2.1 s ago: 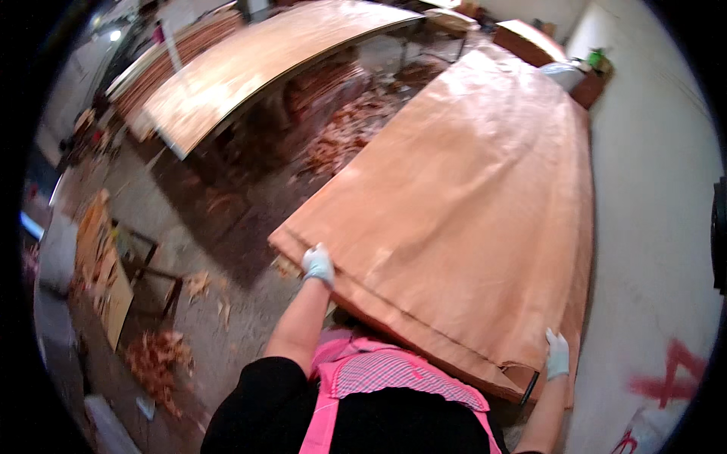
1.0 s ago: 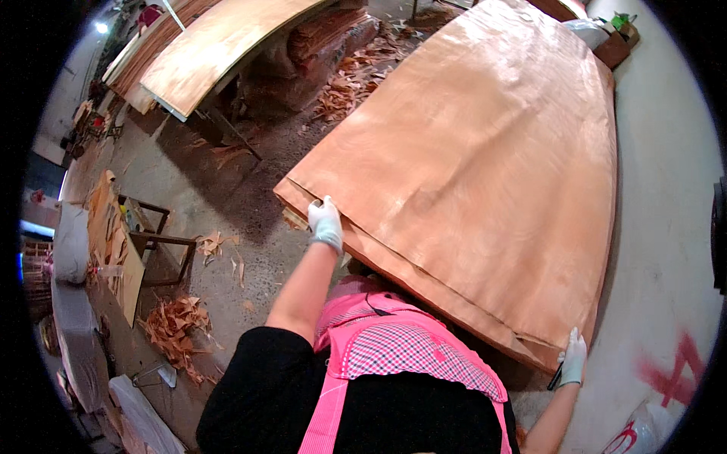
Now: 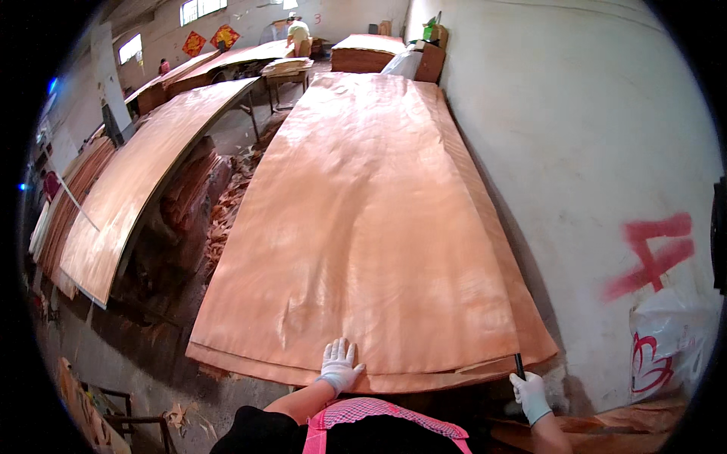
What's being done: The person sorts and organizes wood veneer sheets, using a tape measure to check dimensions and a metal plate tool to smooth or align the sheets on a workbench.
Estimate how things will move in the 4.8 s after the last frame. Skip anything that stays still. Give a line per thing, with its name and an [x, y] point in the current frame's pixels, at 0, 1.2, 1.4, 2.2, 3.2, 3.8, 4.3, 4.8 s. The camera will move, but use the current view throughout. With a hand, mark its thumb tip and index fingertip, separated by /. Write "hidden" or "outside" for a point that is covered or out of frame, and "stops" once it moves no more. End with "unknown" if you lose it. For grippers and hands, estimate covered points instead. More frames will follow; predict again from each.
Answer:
long thin dark rod: [519, 365] [495, 187] [439, 187] [156, 244] [84, 284] [79, 235] [81, 214] [89, 208]
large wood veneer sheet: [142, 159] [142, 159] [142, 159] [142, 159] [142, 159] [85, 222] [82, 216] [96, 209]
right hand: [513, 376]/[516, 381] [519, 314]/[518, 325] [470, 306]/[461, 319] [205, 332]/[205, 344] [118, 299]/[120, 298] [97, 288]/[101, 291] [93, 287]/[94, 287] [120, 309]/[118, 309]

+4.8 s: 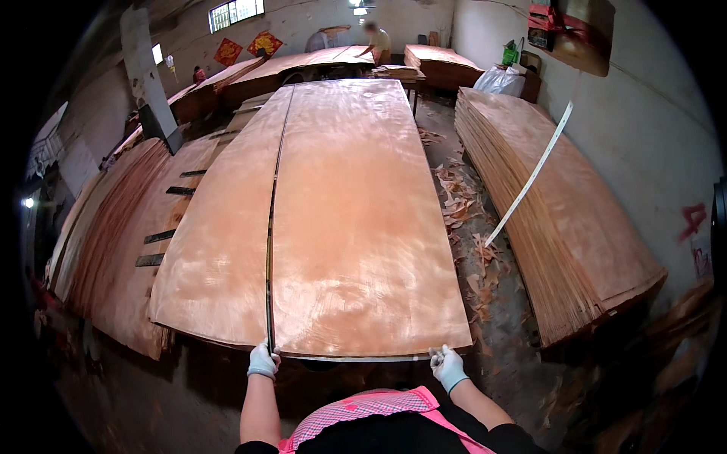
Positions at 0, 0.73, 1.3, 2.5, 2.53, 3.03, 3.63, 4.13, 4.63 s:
long thin dark rod: [273, 199] [274, 189] [283, 194] [280, 205] [281, 204] [281, 207] [278, 207] [279, 210] [273, 214]
large wood veneer sheet: [324, 199] [319, 198] [335, 205] [352, 226] [353, 225] [348, 221] [345, 227] [346, 225] [340, 229]
right hand: [445, 345]/[441, 348] [440, 353]/[436, 351] [439, 342]/[437, 341] [460, 346]/[459, 346] [460, 343]/[459, 344] [429, 345]/[435, 339] [452, 333]/[458, 327] [446, 338]/[446, 324] [443, 331]/[446, 321]

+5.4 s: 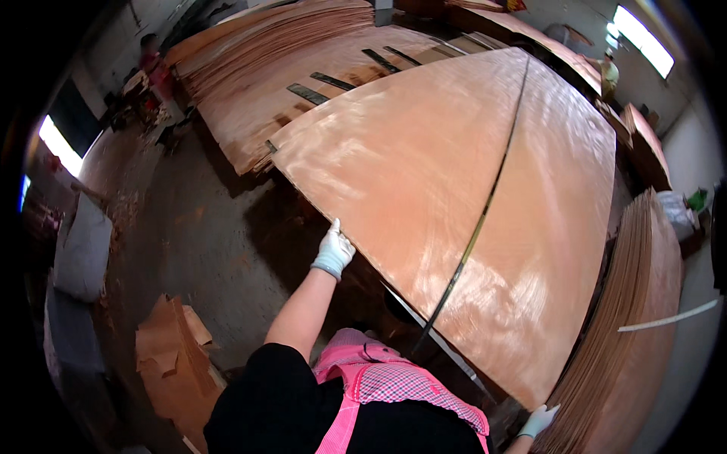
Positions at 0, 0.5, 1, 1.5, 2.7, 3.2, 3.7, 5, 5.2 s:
long thin dark rod: [491, 199] [486, 178] [466, 145] [478, 83] [351, 282] [343, 274] stops
large wood veneer sheet: [466, 187] [441, 163] [453, 147] [477, 154] [502, 183] [506, 193] [507, 199] stops
left hand: [336, 216]/[339, 229] [324, 211]/[319, 203] [282, 145]/[290, 147] [420, 201]/[434, 182] [343, 278]/[354, 292] [330, 282]/[329, 263] [407, 308]/[415, 278] [419, 317]/[429, 288] [414, 290]/[418, 277]
right hand: [548, 405]/[563, 402] [416, 333]/[447, 315] [414, 284]/[399, 287] [383, 266]/[369, 270] [389, 259]/[396, 253] [429, 301]/[455, 298] [426, 311]/[444, 307] [433, 300]/[438, 303] [423, 285]/[426, 285]

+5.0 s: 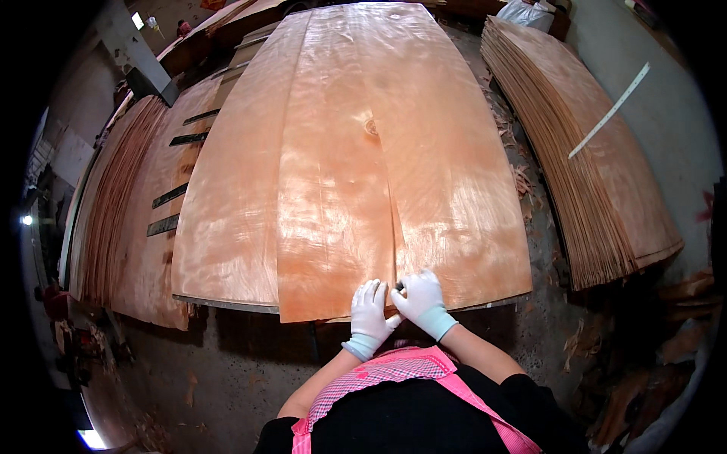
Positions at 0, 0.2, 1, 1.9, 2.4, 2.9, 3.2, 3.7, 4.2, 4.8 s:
long thin dark rod: [314, 338] [314, 338] [314, 338] [314, 338] [314, 338] [324, 340] [350, 336] [460, 333] [626, 306] [691, 265]
large wood veneer sheet: [375, 153] [373, 152] [361, 156] [310, 161] [284, 178] [290, 174] [314, 157] [400, 135] [563, 165] [630, 152]
left hand: [399, 311]/[383, 284] [373, 299]/[365, 286] [300, 292]/[308, 304] [197, 297]/[200, 297] [183, 309]/[182, 313] [320, 355]/[334, 353] [360, 358]/[359, 361] [394, 345]/[392, 339] [508, 327]/[497, 319] [546, 239]/[553, 241]
right hand: [395, 291]/[401, 288] [373, 291]/[377, 286] unknown

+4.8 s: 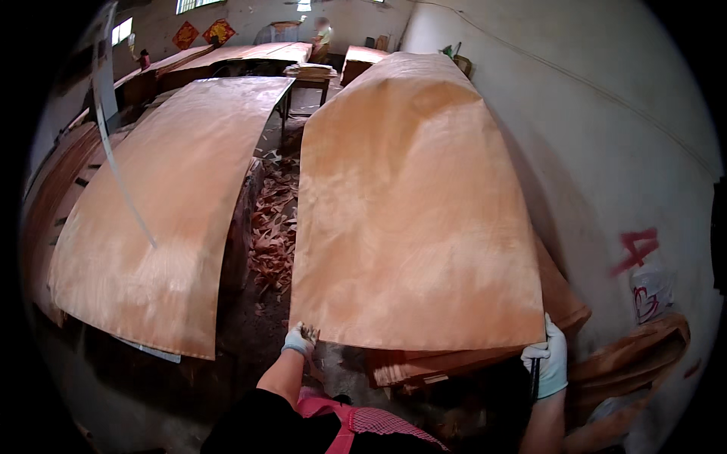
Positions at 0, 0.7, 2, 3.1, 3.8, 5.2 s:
long thin dark rod: [535, 380] [568, 362] [587, 317] [588, 320] [587, 321] [591, 236]
large wood veneer sheet: [415, 204] [490, 232] [516, 240] [504, 266] [506, 265] [446, 226]
left hand: [293, 321]/[301, 325] [356, 321]/[361, 317] [422, 326]/[426, 319] [425, 350]/[423, 353] [415, 351]/[411, 356] unknown
right hand: [546, 315]/[538, 313] [567, 326]/[562, 330] [578, 290]/[573, 292] [576, 293]/[572, 297] [574, 297]/[570, 299] [602, 309]/[602, 312]

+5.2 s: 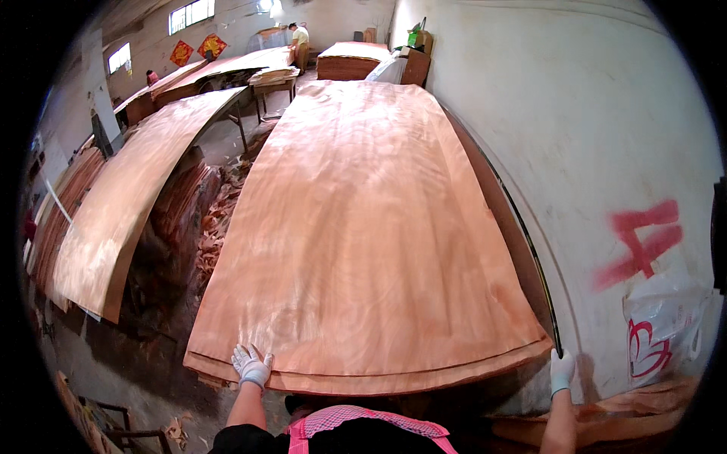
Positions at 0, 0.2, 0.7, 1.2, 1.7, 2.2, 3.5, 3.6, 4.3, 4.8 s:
long thin dark rod: [521, 221] [501, 194] [311, 214] [136, 250] [67, 280] [66, 257] hidden hidden hidden hidden
right hand: [555, 349]/[558, 353] [537, 328]/[540, 334] [402, 310]/[397, 319] [258, 306]/[255, 317] [135, 310]/[134, 318] [108, 294]/[109, 293] unknown

